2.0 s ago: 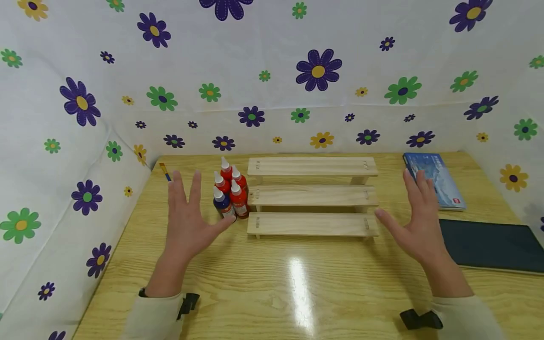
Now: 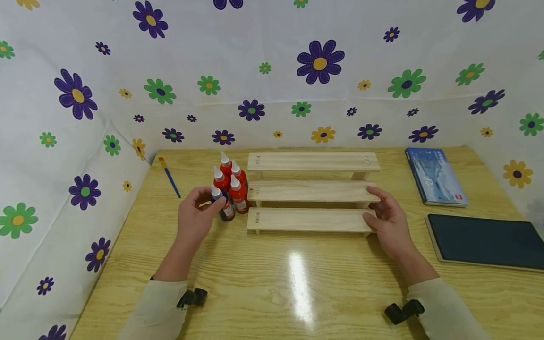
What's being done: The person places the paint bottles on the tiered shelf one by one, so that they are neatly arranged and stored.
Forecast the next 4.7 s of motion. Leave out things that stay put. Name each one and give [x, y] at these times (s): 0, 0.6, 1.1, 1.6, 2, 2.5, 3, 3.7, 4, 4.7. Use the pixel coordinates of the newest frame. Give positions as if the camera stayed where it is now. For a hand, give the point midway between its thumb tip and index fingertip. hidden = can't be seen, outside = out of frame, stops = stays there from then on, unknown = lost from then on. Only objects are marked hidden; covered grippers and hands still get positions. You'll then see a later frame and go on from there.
blue paint bottle: [223, 204] [224, 205] [224, 205] [223, 207] [220, 207] [219, 201] [224, 187] [231, 163] [237, 152] [263, 143]
left hand: [224, 193] [226, 195] [226, 195] [223, 198] [220, 197] [216, 191] [220, 177] [225, 151] [232, 138] [263, 128]

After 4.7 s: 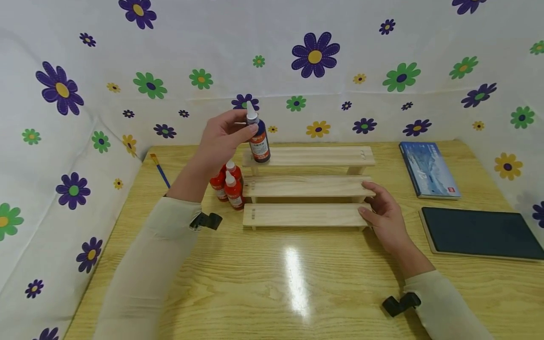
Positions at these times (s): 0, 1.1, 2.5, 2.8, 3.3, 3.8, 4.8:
left hand: [258, 123] [263, 122] [204, 157] [207, 173] [225, 186] [231, 190] [233, 189]

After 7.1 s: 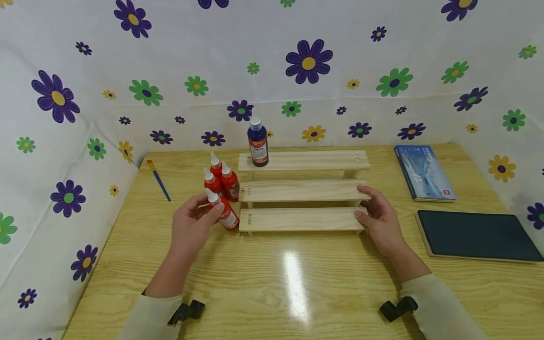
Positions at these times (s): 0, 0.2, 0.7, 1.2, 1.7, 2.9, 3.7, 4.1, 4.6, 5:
red paint bottle: [224, 212] [224, 210] [230, 203] [251, 196] [269, 190] [321, 168] [344, 143] [347, 138] stops
left hand: [223, 199] [223, 197] [229, 189] [250, 183] [270, 178] [325, 153] [349, 128] [353, 122] stops

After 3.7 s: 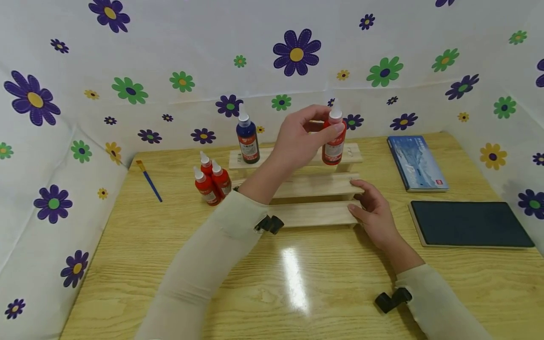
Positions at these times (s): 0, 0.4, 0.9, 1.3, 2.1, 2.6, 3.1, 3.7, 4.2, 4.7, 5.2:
left hand: [339, 122] [343, 116] [346, 116] [347, 118] [344, 118] [334, 126] [321, 139] [298, 158] [271, 173] [238, 179] [202, 177]

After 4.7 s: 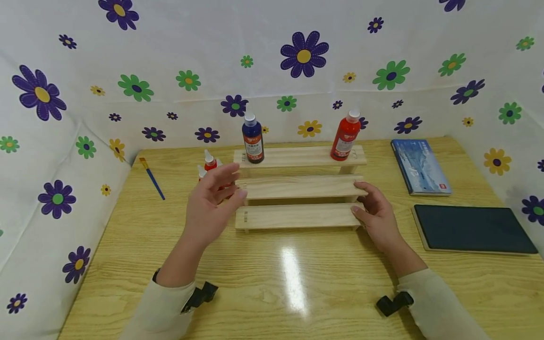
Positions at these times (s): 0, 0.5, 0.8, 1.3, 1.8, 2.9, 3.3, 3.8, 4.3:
red paint bottle: [202, 174] [202, 174] [202, 174] [202, 174] [210, 187] [207, 190] [208, 189] [205, 190] [198, 194]
left hand: [243, 179] [208, 176] [197, 172] [206, 170] [208, 174] [208, 179] [208, 179] [205, 179] [198, 183]

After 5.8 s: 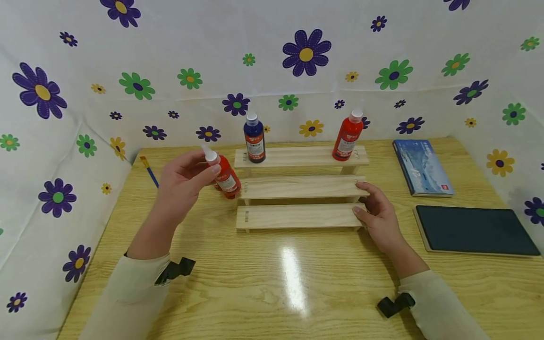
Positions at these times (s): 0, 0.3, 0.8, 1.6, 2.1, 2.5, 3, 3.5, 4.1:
red paint bottle: [224, 175] [236, 170] [250, 170] [256, 173] stops
left hand: [221, 161] [233, 156] [251, 157] [259, 160] [247, 155] [220, 145] [203, 145] [216, 158] [210, 162]

